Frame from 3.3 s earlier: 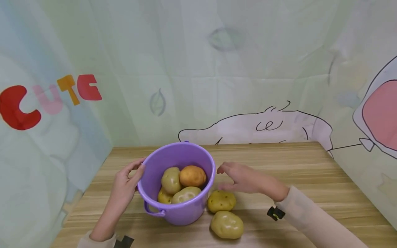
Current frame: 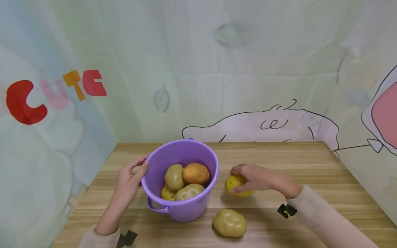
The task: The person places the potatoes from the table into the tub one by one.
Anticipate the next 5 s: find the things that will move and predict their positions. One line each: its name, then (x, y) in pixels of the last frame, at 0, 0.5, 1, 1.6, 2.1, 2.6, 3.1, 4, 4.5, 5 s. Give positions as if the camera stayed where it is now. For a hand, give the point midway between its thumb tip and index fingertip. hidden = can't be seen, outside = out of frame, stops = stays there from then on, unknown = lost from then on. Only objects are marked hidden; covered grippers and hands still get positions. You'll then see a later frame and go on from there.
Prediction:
yellow spotted potato: (239, 185) (242, 173) (241, 162) (231, 153) (213, 155) (198, 162) (176, 180) stops
right hand: (223, 183) (226, 171) (225, 162) (215, 153) (198, 153) (184, 160) (180, 160) (193, 160) (203, 161) (215, 171)

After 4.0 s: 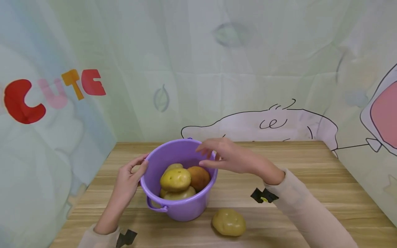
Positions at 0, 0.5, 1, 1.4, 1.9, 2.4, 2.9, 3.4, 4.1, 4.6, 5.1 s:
large pale tan potato: (228, 223) (228, 223) (228, 223) (228, 223) (228, 223) (228, 221) (228, 222) (228, 221) (235, 208) (241, 193) (241, 181)
right hand: (192, 160) (202, 160) (214, 170) (218, 187) (218, 206) (216, 217) (214, 221) (215, 220) (222, 207) (228, 191) (229, 178)

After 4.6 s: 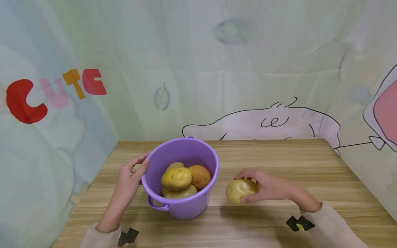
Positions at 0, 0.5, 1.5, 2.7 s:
large pale tan potato: (243, 192) (242, 180) (212, 152) (189, 157)
right hand: (230, 190) (230, 177) (201, 153) (189, 145)

